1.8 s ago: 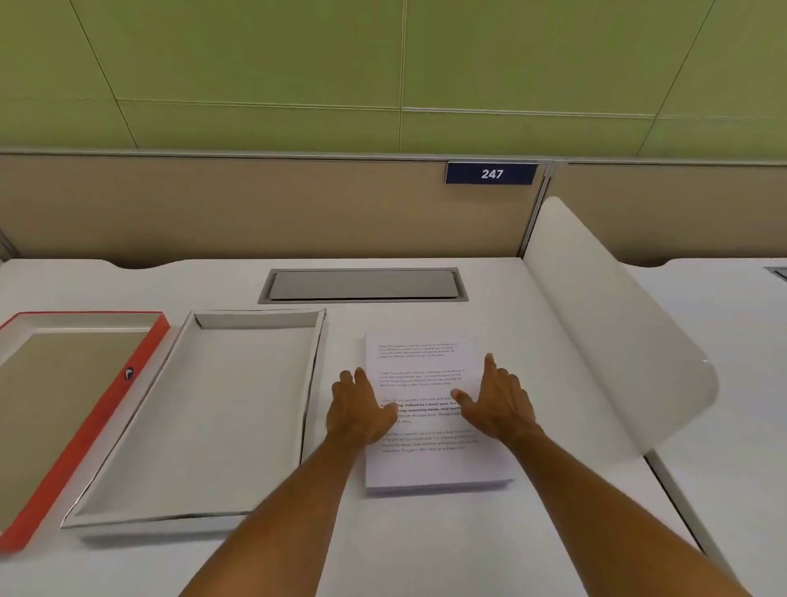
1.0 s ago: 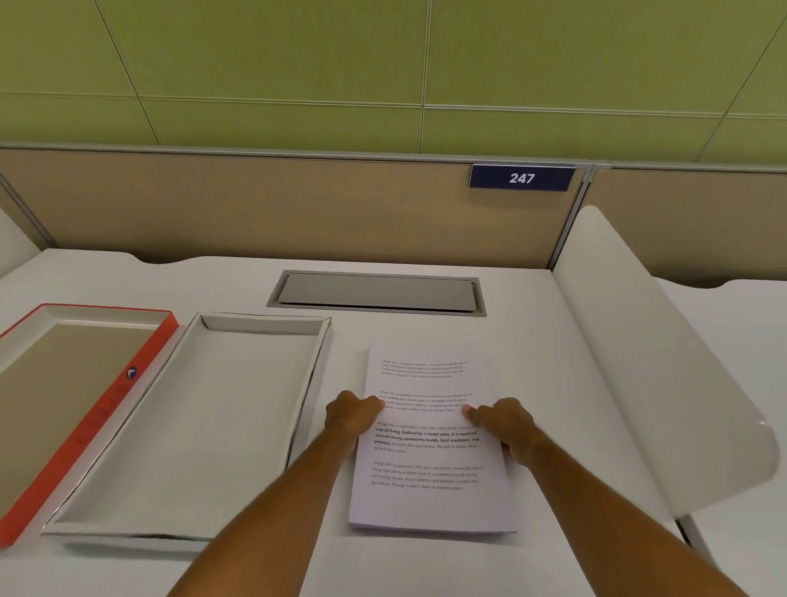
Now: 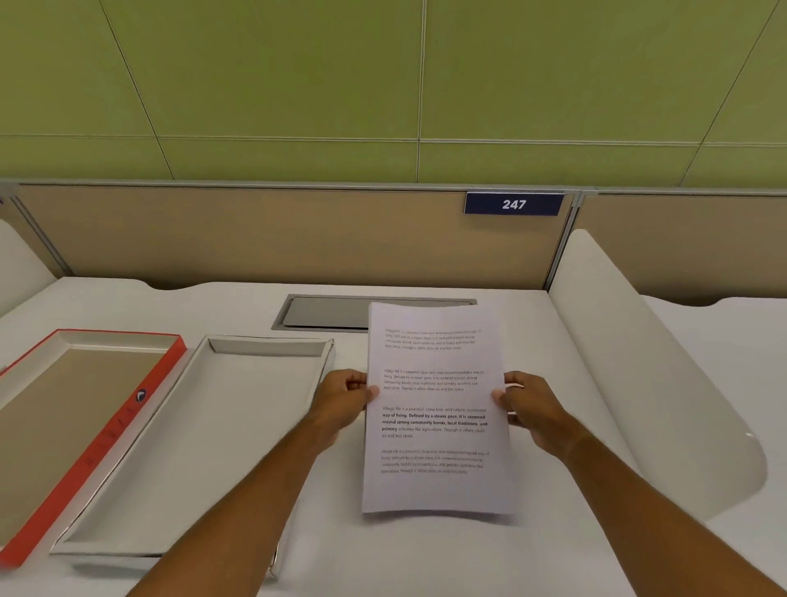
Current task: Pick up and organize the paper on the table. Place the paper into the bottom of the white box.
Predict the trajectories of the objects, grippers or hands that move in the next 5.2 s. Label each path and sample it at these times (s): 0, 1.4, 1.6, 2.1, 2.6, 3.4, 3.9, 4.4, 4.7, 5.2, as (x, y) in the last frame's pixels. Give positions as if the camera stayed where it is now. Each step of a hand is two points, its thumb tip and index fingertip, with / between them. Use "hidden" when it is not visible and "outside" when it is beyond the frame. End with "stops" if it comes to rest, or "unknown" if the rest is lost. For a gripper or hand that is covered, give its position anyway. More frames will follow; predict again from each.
stack of printed white paper: (438, 406) (441, 376) (442, 377) (439, 375) (441, 376) (425, 371) (332, 370) (227, 409) (223, 420) (222, 431)
left hand: (373, 390)/(374, 387) (370, 280)/(371, 300) (368, 269)/(385, 295) (375, 345)/(371, 328) (372, 372)/(367, 357) (355, 382)/(351, 369) (255, 374)/(256, 367) (172, 400)/(166, 404) (169, 408)/(165, 405) (177, 414)/(167, 410)
right hand: (497, 395)/(489, 388) (514, 285)/(510, 308) (520, 280)/(507, 311) (497, 360)/(496, 336) (493, 388)/(491, 363) (484, 394)/(483, 384) (389, 378)/(387, 376) (282, 406)/(285, 412) (269, 417)/(278, 414) (266, 424)/(276, 419)

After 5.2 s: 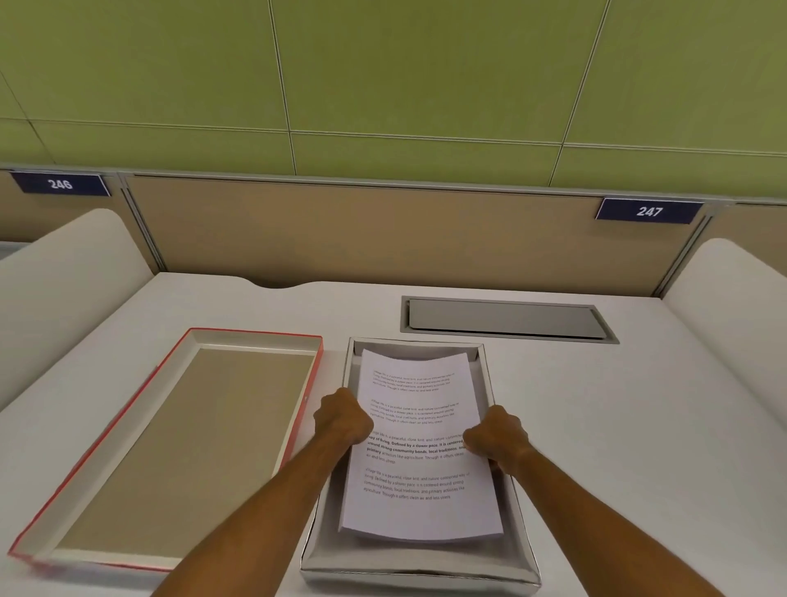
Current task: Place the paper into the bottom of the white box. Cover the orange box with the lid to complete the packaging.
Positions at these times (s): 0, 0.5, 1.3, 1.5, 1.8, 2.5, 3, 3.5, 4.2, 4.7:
orange box lid: (199, 436) (199, 436) (199, 436) (199, 436) (199, 436) (199, 436) (199, 436) (218, 429) (243, 358) (305, 323)
left hand: (367, 420)/(357, 416) (382, 388)/(371, 413) (354, 376)/(364, 427) (349, 374)/(357, 431) (358, 378)/(355, 425) (407, 440)/(366, 378) (366, 474)/(318, 404) (284, 454)/(276, 446) (237, 336)/(237, 344) (148, 271)/(174, 287)
right hand: (466, 433)/(475, 427) (466, 444)/(475, 435) (482, 394)/(477, 446) (482, 394)/(477, 444) (473, 397)/(465, 439) (417, 441)/(449, 378) (385, 484)/(411, 392) (335, 459)/(388, 387) (317, 402)/(362, 368) (370, 383)/(351, 389)

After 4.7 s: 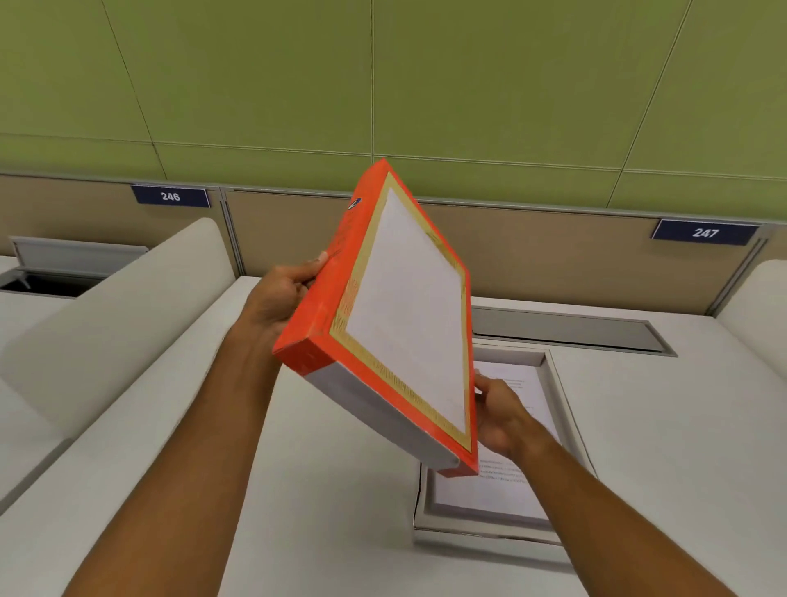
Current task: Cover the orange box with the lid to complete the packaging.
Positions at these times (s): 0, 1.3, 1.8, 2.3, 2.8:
orange box lid: (396, 320) (502, 422) (496, 429) stops
left hand: (330, 261)/(348, 274) (431, 418)/(421, 428) (426, 412)/(415, 415) (423, 421)/(417, 420) (425, 414)/(416, 418)
right hand: (469, 370)/(448, 376) (593, 432)/(586, 445) (594, 425)/(595, 436) (584, 435)/(585, 437) (581, 429)/(587, 439)

